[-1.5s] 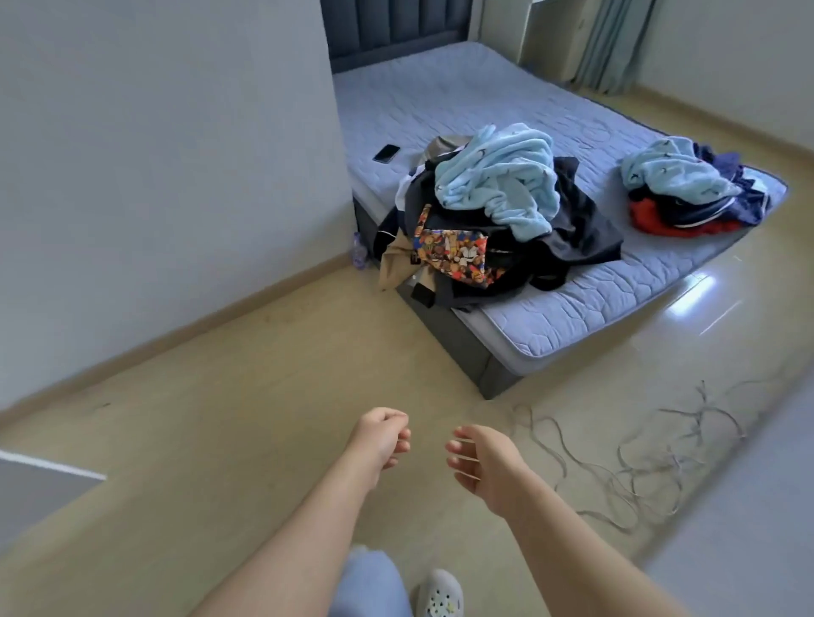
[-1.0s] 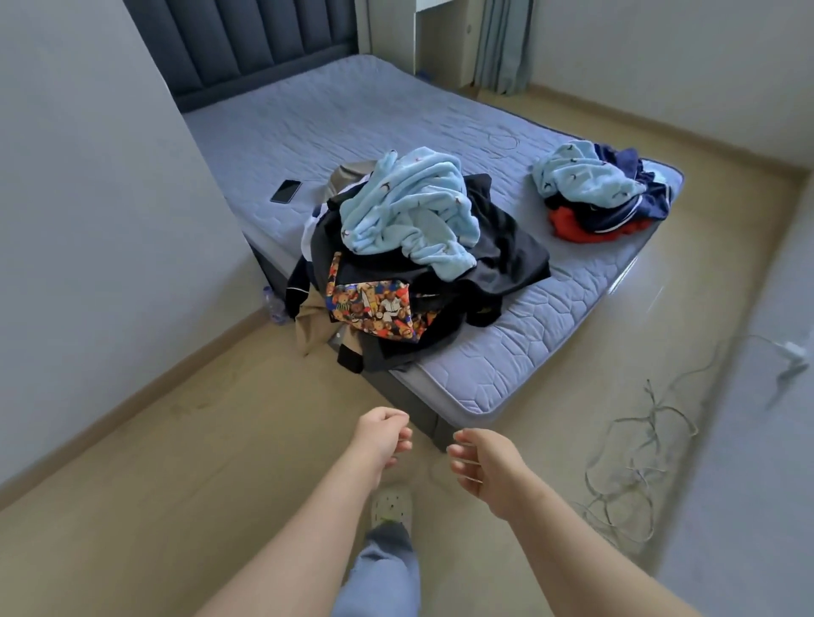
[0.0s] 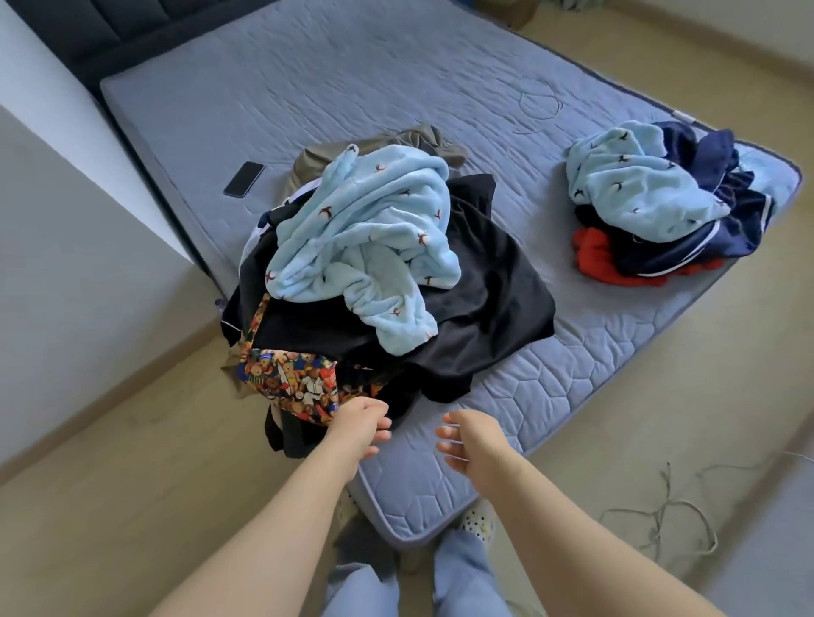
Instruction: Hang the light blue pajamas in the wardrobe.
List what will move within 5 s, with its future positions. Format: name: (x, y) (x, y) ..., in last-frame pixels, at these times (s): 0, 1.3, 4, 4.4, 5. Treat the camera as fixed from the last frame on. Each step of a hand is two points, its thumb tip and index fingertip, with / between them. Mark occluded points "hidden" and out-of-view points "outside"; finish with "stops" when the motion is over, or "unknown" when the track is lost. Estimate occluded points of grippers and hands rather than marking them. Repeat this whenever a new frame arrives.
light blue fleece pajama top: (369, 235) (369, 239) (371, 296) (351, 334) (327, 406)
left hand: (381, 403)/(390, 404) (407, 357)/(408, 347) (260, 272)/(263, 244) (266, 296)/(258, 281) (154, 352)/(131, 400)
right hand: (448, 422)/(443, 422) (404, 314)/(405, 311) (330, 172)/(289, 178) (343, 238)/(313, 240) (180, 416)/(170, 381)

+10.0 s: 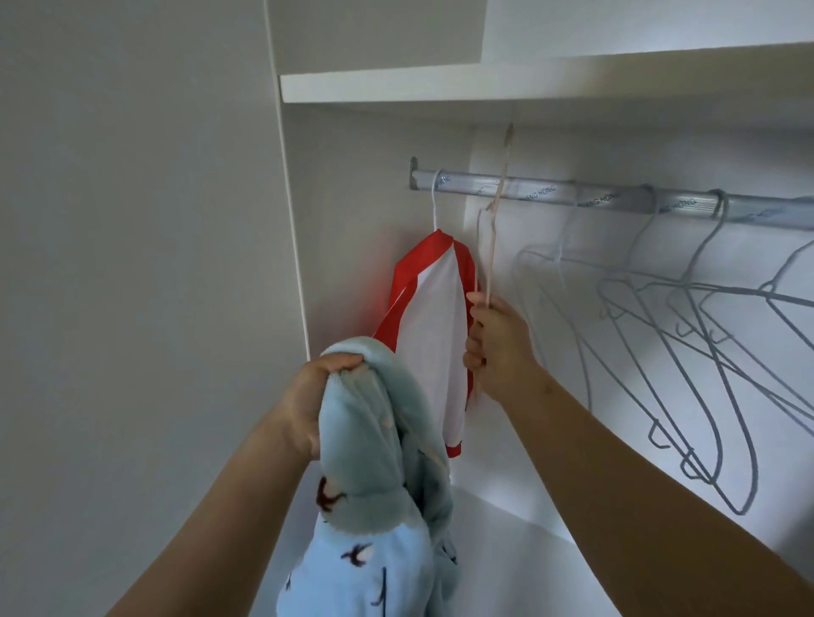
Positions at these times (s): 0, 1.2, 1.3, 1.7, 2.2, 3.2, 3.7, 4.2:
light blue fleece pajama top: (379, 490) outside outside outside outside outside outside outside
pale pink hanger: (490, 261) outside outside outside outside outside (469, 501) (430, 496)
left hand: (364, 359)/(393, 379) (365, 534)/(374, 516) (369, 537)/(376, 516) (356, 464)/(366, 444) (336, 474)/(353, 443) outside/(504, 601) (381, 470)/(382, 428) (288, 520)/(309, 426)
right hand: (473, 312)/(464, 298) outside outside outside outside outside outside outside/(480, 608)

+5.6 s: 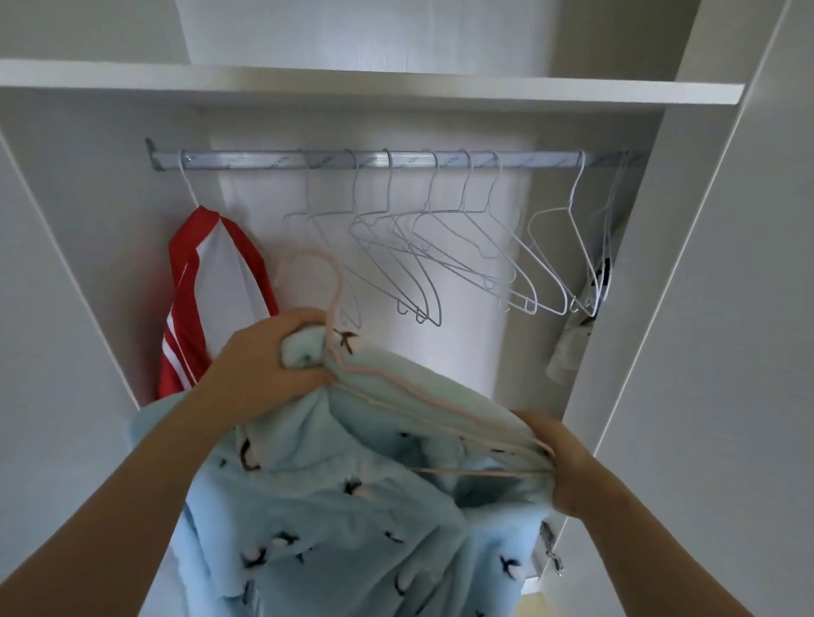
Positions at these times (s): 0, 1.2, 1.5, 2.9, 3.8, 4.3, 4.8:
light blue fleece pajama top: (362, 496) (353, 516) (357, 524) (380, 473) (240, 288) (230, 301) (243, 343)
pale pink hanger: (350, 401) (363, 398) (386, 397) (347, 360) (225, 148) (218, 171) (234, 179)
left hand: (346, 370)/(342, 332) (371, 379)/(378, 355) (349, 393)/(344, 339) (287, 397)/(291, 385) (189, 243)/(195, 238) (193, 257)/(194, 248) (224, 302)/(230, 295)
right hand: (505, 416)/(495, 433) (427, 424)/(454, 430) (447, 417)/(467, 424) (360, 421)/(354, 439) (241, 201)/(250, 216) (237, 237)/(238, 246) (259, 302)/(260, 307)

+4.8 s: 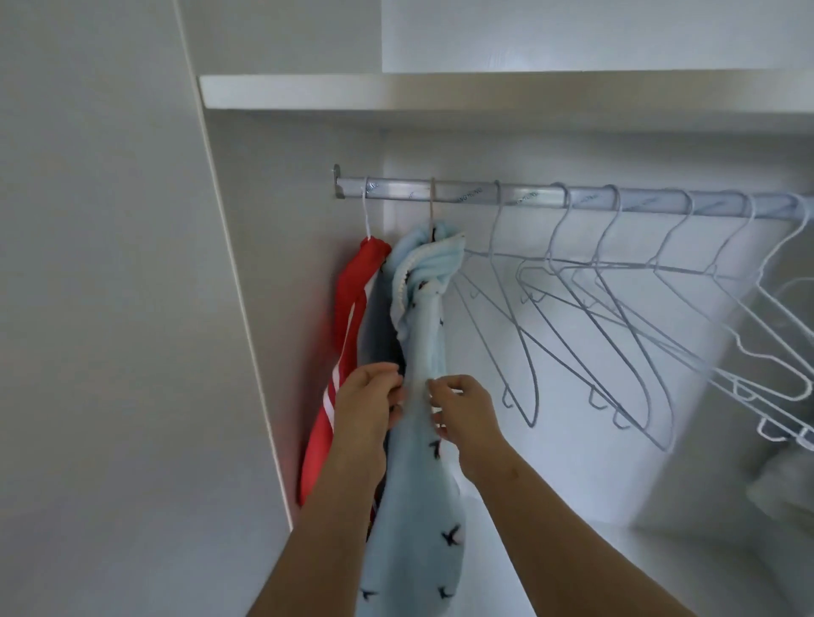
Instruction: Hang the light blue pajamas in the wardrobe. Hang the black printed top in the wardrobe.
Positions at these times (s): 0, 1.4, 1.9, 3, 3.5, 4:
light blue fleece pajama top: (413, 445) outside hidden hidden hidden hidden

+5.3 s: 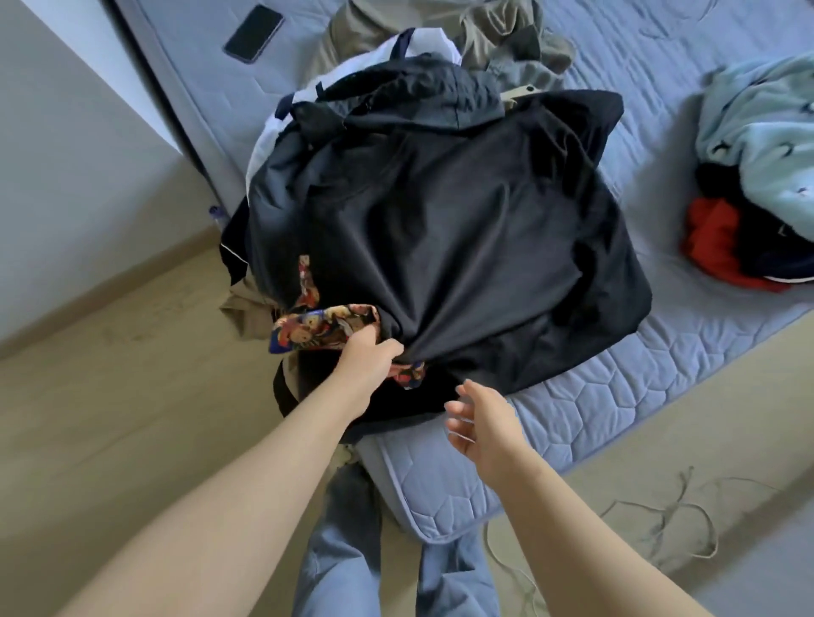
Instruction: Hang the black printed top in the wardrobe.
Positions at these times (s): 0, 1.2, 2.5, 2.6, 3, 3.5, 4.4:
black top with colorful print: (458, 254) (482, 312) (439, 342) (417, 328) (291, 315) (181, 571) outside
left hand: (397, 343)/(406, 325) (467, 255)/(472, 217) (356, 89)/(369, 97) outside unknown
right hand: (459, 386)/(454, 392) (600, 305)/(615, 285) (587, 293)/(553, 263) (545, 243)/(526, 191) unknown

